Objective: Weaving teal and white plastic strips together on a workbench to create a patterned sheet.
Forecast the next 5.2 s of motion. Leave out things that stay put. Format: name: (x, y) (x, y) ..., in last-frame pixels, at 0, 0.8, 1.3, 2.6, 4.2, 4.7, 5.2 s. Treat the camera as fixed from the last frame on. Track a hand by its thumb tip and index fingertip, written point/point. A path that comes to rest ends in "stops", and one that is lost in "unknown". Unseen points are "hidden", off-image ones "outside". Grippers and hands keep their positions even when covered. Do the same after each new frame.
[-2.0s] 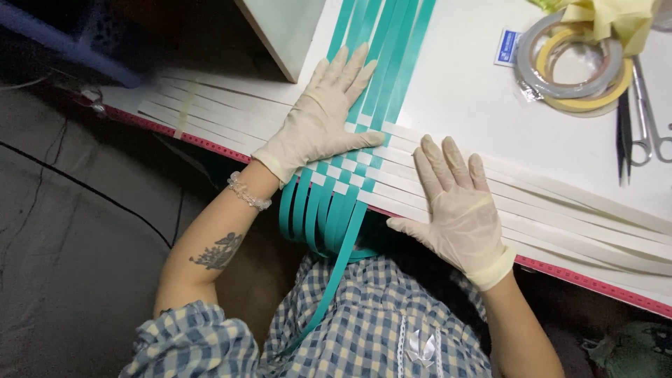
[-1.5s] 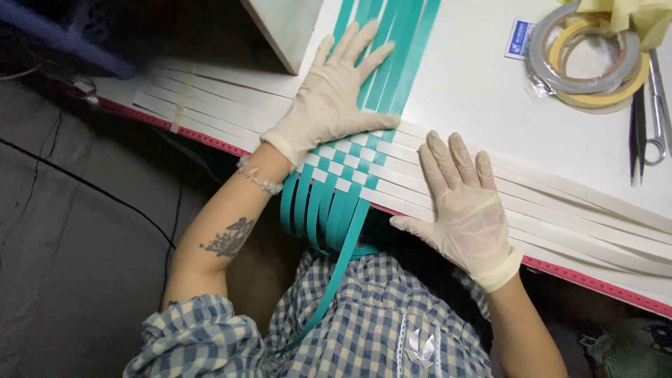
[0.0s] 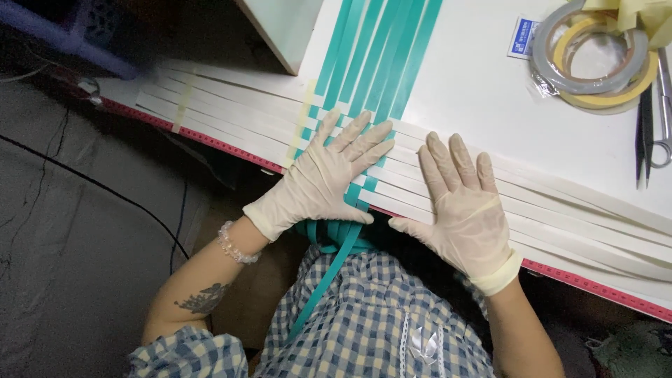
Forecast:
teal plastic strip: hidden hidden hidden hidden outside outside (360, 360)
left hand: (370, 227)/(394, 141) (137, 190)/(151, 178) (206, 169)/(192, 154) (182, 173)/(181, 162) outside (370, 362)/(379, 351) (358, 339)/(371, 279)
right hand: (389, 223)/(422, 148) (371, 235)/(406, 154) (383, 238)/(408, 165) (382, 230)/(411, 159) outside/(535, 334) outside (412, 352)/(376, 344)

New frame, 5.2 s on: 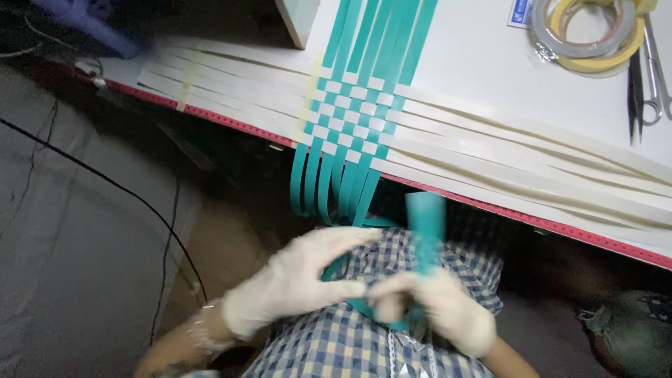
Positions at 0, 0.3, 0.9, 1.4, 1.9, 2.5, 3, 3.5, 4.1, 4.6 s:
teal plastic strip: (368, 310) (372, 282) (359, 251) (366, 257) (362, 259) (366, 261) (371, 250) (371, 241) (376, 238) (373, 236)
left hand: (366, 287)/(375, 235) (397, 228)/(406, 244) (388, 185)/(397, 214) (388, 191)/(401, 216) (385, 183)/(400, 208) (391, 196)/(403, 221) (393, 179)/(407, 194) (397, 181)/(401, 192) (395, 187)/(402, 196) (401, 181)/(405, 194)
right hand: (419, 297)/(382, 299) (377, 285)/(371, 278) (438, 253)/(421, 238) (442, 202)/(443, 180) (432, 184)/(437, 156) (437, 181)/(440, 153) (440, 173)/(444, 156) (456, 170)/(462, 162) (422, 173)/(421, 147) (429, 165)/(419, 144)

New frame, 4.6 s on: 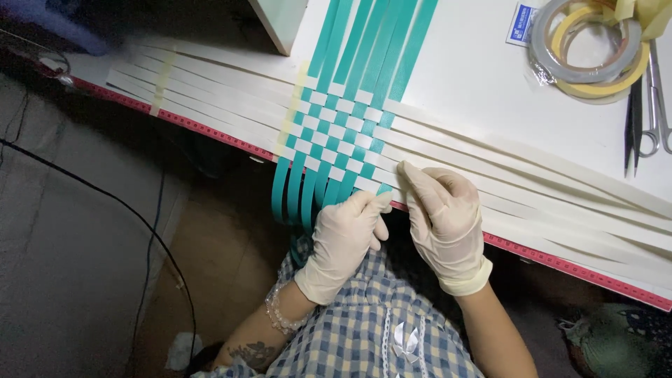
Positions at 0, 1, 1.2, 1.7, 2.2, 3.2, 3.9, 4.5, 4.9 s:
left hand: (386, 196)/(390, 209) (385, 200)/(393, 209) (385, 198)/(393, 209) (384, 192)/(389, 205) (393, 190)/(377, 209) (394, 218)/(383, 211) (385, 214)/(388, 219) (391, 196)/(388, 198) (392, 188)/(368, 190)
right hand: (415, 184)/(405, 163) (404, 187)/(403, 156) (410, 183)/(406, 159) (415, 181)/(425, 149) (418, 180)/(416, 158) (425, 187)/(437, 155) (436, 186)/(427, 168) (428, 184)/(415, 174) (432, 191)/(420, 176)

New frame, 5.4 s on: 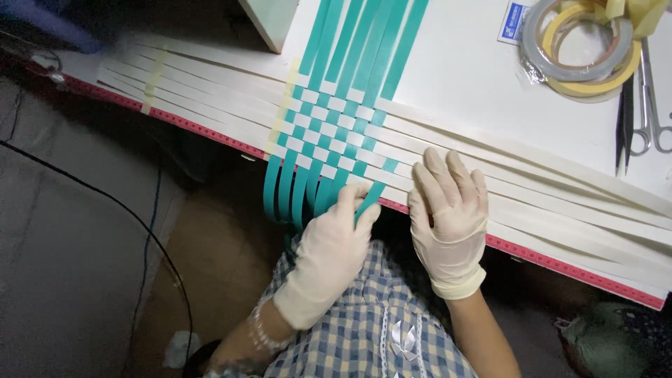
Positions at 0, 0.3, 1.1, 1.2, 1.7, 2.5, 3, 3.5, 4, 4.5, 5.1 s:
teal plastic strip: (344, 236) (350, 243) (366, 253) (366, 253) (354, 248) (355, 245) (353, 240) (351, 227) (343, 235) (343, 235) (349, 230)
white plastic strip: (400, 155) (400, 155) (401, 162) (402, 163) (394, 165) (396, 156) (397, 155) (401, 159) (407, 164) stops
left hand: (379, 209)/(365, 194) (374, 217)/(371, 210) (383, 216)/(385, 220) (382, 215)/(384, 219) (382, 205)/(380, 220) (382, 204)/(376, 217) (390, 202)/(367, 224) (373, 223)/(361, 200) (375, 221)/(401, 144) (374, 226)/(405, 155) (394, 226)/(406, 148)
right hand: (416, 186)/(417, 164) (420, 183)/(425, 166) (437, 174)/(432, 160) (434, 176)/(428, 165) (415, 181)/(407, 174) (419, 166)/(409, 146) (423, 170)/(404, 144) (423, 177)/(430, 158) (424, 179)/(432, 161) (413, 183)/(421, 172) (406, 190)/(419, 169)

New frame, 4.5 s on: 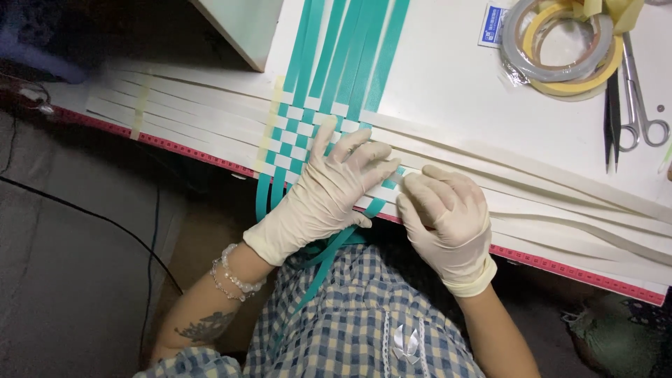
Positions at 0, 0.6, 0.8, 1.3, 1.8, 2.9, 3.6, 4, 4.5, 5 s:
teal plastic strip: (338, 244) (342, 240) (345, 238) (344, 238) (344, 240) (351, 240) (361, 268) (374, 266) (371, 263) (363, 263)
left hand: (369, 234)/(394, 162) (387, 234)/(394, 155) (389, 233)/(396, 153) (391, 232)/(394, 150) (392, 233)/(393, 154) (388, 243)/(380, 198) (381, 235)/(376, 238) (383, 225)/(385, 230) (377, 220)/(377, 230) (375, 218)/(371, 238)
right hand: (402, 191)/(408, 181) (395, 198)/(406, 177) (396, 194)/(413, 171) (400, 194)/(410, 166) (404, 187)/(421, 157) (440, 180)/(443, 157) (441, 178)/(443, 160) (441, 181)/(451, 153) (412, 158)/(407, 141) (405, 157)/(403, 128)

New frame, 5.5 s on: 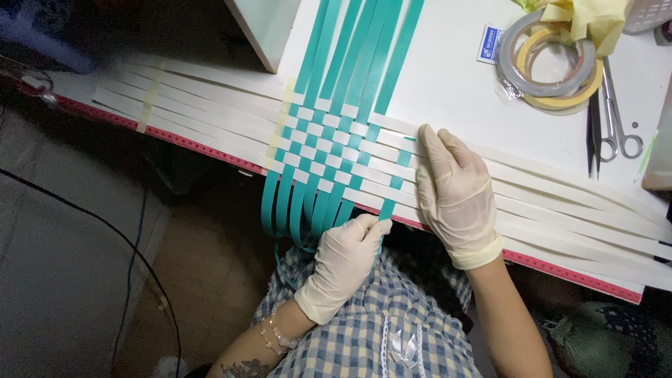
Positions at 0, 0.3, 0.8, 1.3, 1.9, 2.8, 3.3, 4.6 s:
teal plastic strip: (368, 260) (367, 258) (367, 253) (362, 248) (360, 247) (367, 249) (366, 243) (370, 228)
left hand: (385, 221)/(380, 232) (388, 221)/(380, 235) (390, 218)/(381, 232) (395, 227)/(365, 246) (381, 225)/(373, 227) (405, 201)/(414, 140) (402, 195)/(408, 147) (416, 191)/(432, 122)
right hand: (425, 167)/(425, 128) (421, 168)/(421, 128) (421, 169)/(421, 130) (421, 169)/(424, 128) (416, 175)/(425, 133) (417, 177)/(435, 131) (412, 176)/(431, 129) (576, 129)/(594, 125)

